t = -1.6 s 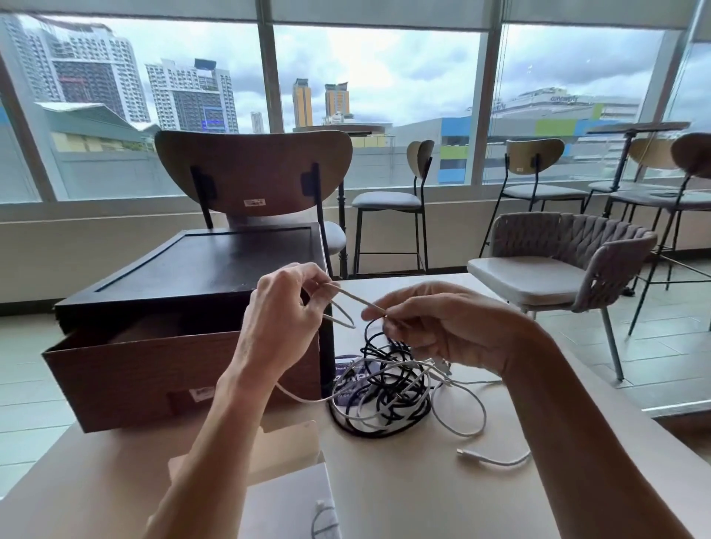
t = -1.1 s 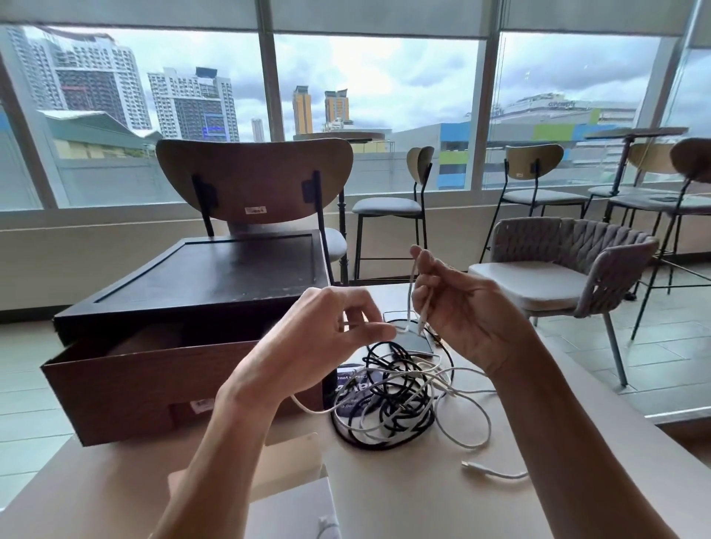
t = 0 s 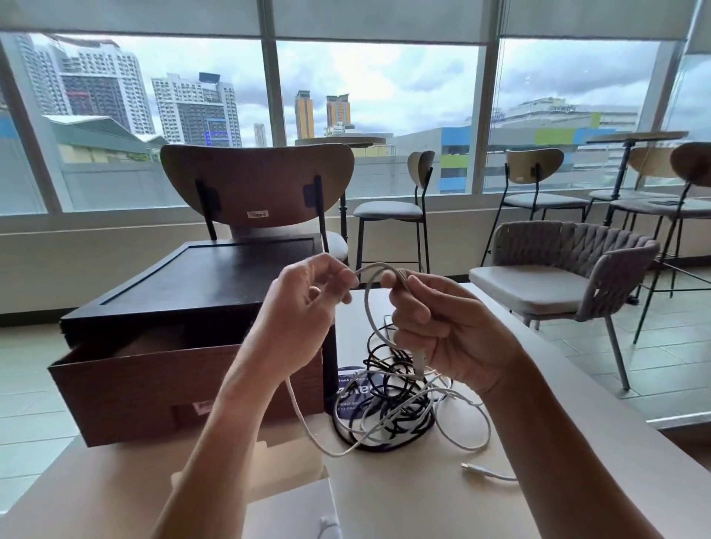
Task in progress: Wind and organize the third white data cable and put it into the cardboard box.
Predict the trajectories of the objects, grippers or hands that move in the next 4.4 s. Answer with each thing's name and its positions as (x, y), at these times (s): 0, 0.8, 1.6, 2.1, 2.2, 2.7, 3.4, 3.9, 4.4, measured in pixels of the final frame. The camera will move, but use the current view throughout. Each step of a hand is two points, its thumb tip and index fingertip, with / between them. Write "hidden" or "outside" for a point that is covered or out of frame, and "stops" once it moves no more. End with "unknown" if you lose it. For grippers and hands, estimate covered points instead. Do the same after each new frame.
white data cable: (378, 278) (360, 286) (435, 285) (377, 302) (377, 304) (406, 266) (398, 302) (406, 311) (412, 277)
left hand: (355, 271)/(359, 288) (308, 244)/(320, 256) (384, 300)/(392, 312) (333, 238)/(328, 253) (335, 240)/(331, 258) (373, 304)/(383, 286) (387, 295)/(374, 301) (364, 264)/(351, 280) (352, 278)/(364, 263)
right hand: (393, 283)/(365, 282) (372, 298)/(342, 290) (471, 243)/(460, 223) (387, 301)/(350, 314) (390, 302)/(346, 315) (428, 244)/(389, 233) (397, 280)/(370, 285) (416, 283)/(380, 306) (424, 253)/(398, 255)

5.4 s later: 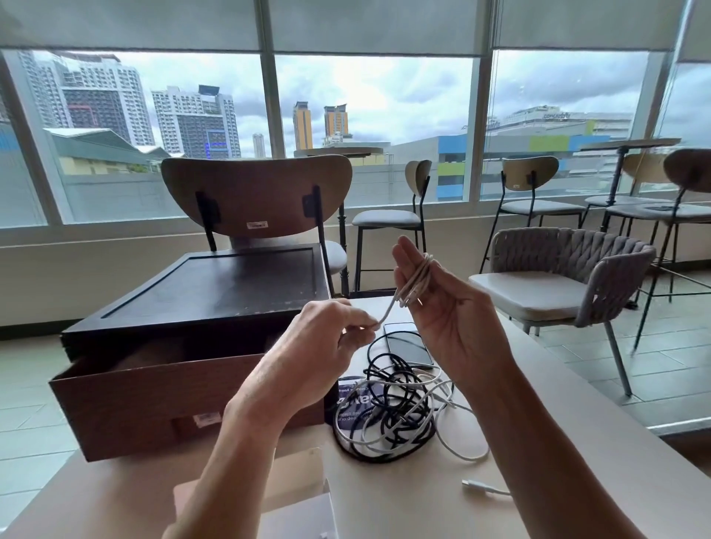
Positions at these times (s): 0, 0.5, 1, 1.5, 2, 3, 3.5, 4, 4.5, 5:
white data cable: (413, 283) (397, 298) (392, 303) (375, 314) (369, 323) (311, 307) (317, 314) (323, 327) (360, 355) (362, 351)
left hand: (375, 330)/(384, 319) (392, 346)/(384, 353) (339, 277)/(340, 299) (349, 295)/(373, 294) (360, 284)/(372, 306) (287, 269)/(304, 289) (297, 278)/(314, 296) (312, 287)/(325, 304) (371, 312)/(372, 340) (368, 307)/(374, 333)
right hand: (426, 266)/(398, 249) (396, 280)/(375, 288) (392, 289)/(363, 289) (381, 289)/(357, 301) (373, 300)/(369, 301) (364, 372)/(347, 346) (418, 269)/(391, 267) (395, 298)/(377, 307) (392, 301)/(371, 294) (390, 325)/(377, 340)

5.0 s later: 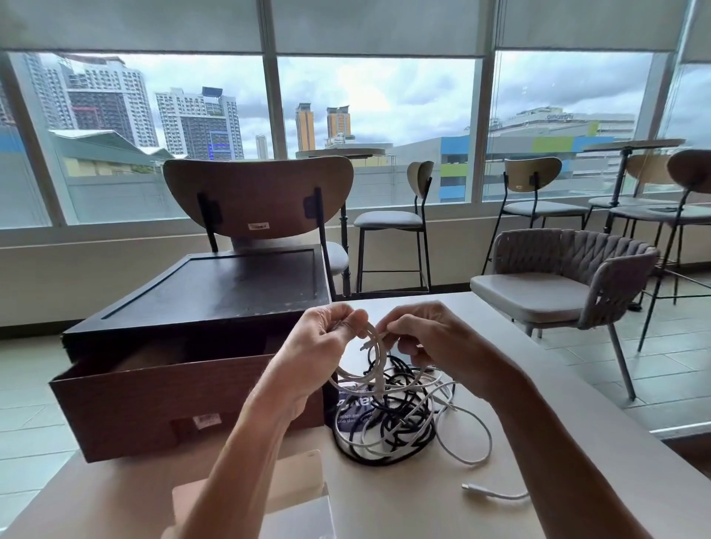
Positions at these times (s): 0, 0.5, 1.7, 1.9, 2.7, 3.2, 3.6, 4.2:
white data cable: (361, 353) (374, 347) (384, 350) (377, 350) (358, 337) (392, 330) (379, 336) (377, 349)
left hand: (367, 309)/(373, 335) (361, 312)/(362, 312) (330, 310)/(330, 319) (306, 295)/(304, 306) (261, 272)/(264, 278) (344, 292)/(350, 293) (328, 288)/(334, 289) (348, 303)/(353, 311)
right hand: (389, 327)/(377, 342) (375, 332)/(373, 353) (388, 337)/(387, 349) (383, 339)/(380, 348) (374, 347)/(369, 335) (389, 360)/(383, 314) (402, 369)/(390, 318) (387, 345)/(384, 322)

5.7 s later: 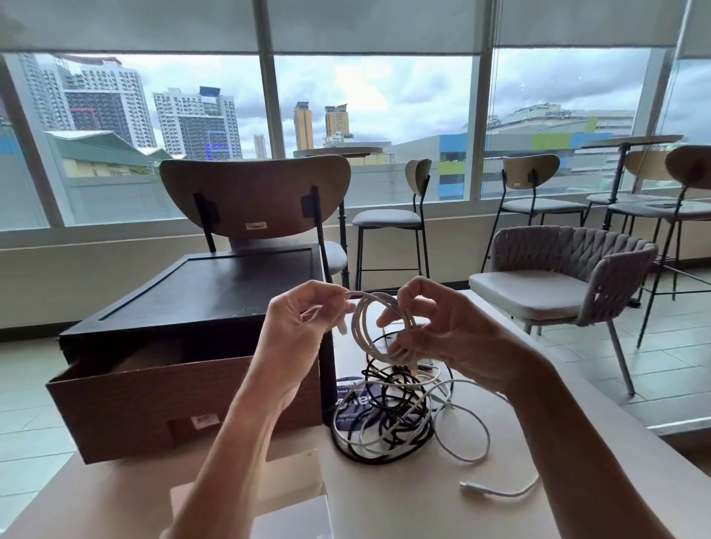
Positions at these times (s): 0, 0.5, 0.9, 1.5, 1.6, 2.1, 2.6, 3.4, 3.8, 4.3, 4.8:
white data cable: (382, 327) (371, 324) (370, 317) (350, 293) (345, 293) (345, 306) (329, 301) (328, 297) (281, 381) (283, 450) (266, 455)
small white cardboard box: (281, 509) (281, 509) (281, 509) (281, 509) (281, 509) (281, 509) (281, 509) (281, 509) (281, 509) outside outside
left hand: (344, 302)/(352, 298) (342, 299)/(347, 293) (344, 305)/(358, 289) (345, 291)/(331, 267) (337, 289)/(328, 272) (342, 296)/(329, 277) (316, 293)/(319, 276) (304, 293)/(308, 279) (229, 433)/(226, 427) outside/(197, 535) (240, 530)/(196, 465)
right hand: (397, 341)/(400, 316) (381, 346)/(382, 314) (376, 337)/(381, 307) (370, 323)/(363, 295) (361, 330)/(358, 305) (362, 308)/(364, 312) (337, 325)/(347, 311) (353, 305)/(347, 281) (303, 377)/(291, 358) (299, 449)/(296, 434) (287, 446)/(285, 439)

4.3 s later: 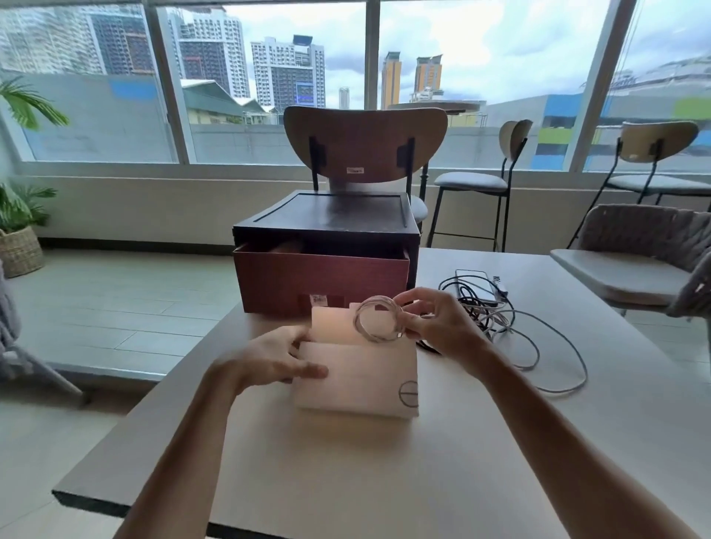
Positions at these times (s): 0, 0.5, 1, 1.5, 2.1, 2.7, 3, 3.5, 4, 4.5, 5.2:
white data cable: (380, 319) (370, 318) (352, 313) hidden hidden hidden hidden hidden hidden hidden hidden
white data cable: (522, 345) (522, 345) (522, 345) (522, 345) (522, 345) (522, 345) (537, 319) (549, 211) (542, 197) (526, 154) (545, 217)
small white cardboard box: (358, 372) (386, 341) (369, 335) (360, 324) (350, 318) stops
left hand: (329, 372)/(326, 351) (351, 355)/(331, 307) (335, 335)/(315, 301) (318, 329)/(306, 298) (313, 321)/(296, 289) (448, 306)/(451, 288) (449, 347)/(447, 343) (457, 239)/(457, 243) (463, 183)/(465, 182) (443, 158)/(455, 151) (460, 218)/(457, 230)
right hand: (394, 317)/(392, 308) (387, 313)/(387, 305) (393, 299)/(381, 295) (413, 303)/(403, 299) (503, 313)/(497, 304) (548, 335)/(561, 317) (539, 322)/(536, 321) (544, 233)/(539, 235) (488, 283)/(483, 285) (452, 238)/(450, 247) (519, 221)/(505, 236)

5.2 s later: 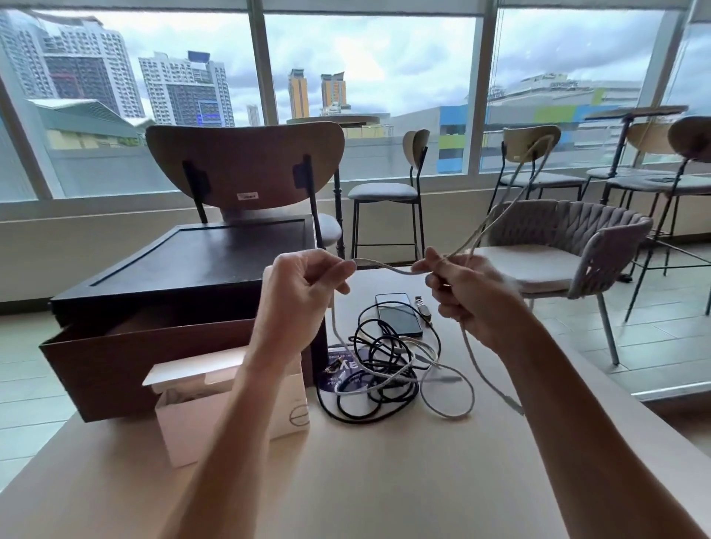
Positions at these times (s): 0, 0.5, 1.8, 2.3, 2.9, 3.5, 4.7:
white data cable: (450, 258) (454, 262) (439, 256) (397, 326) (370, 303) (376, 268) (368, 297)
left hand: (354, 260)/(353, 275) (369, 237)/(361, 236) (381, 325)/(371, 321) (349, 339)/(356, 343) (326, 281)/(334, 276) (360, 255)/(358, 238) (379, 301)/(356, 300)
right hand: (425, 251)/(413, 271) (402, 260)/(407, 279) (429, 238)/(425, 259) (394, 331)/(415, 334) (390, 325)/(402, 321) (385, 275)/(366, 278) (367, 292)/(360, 303)

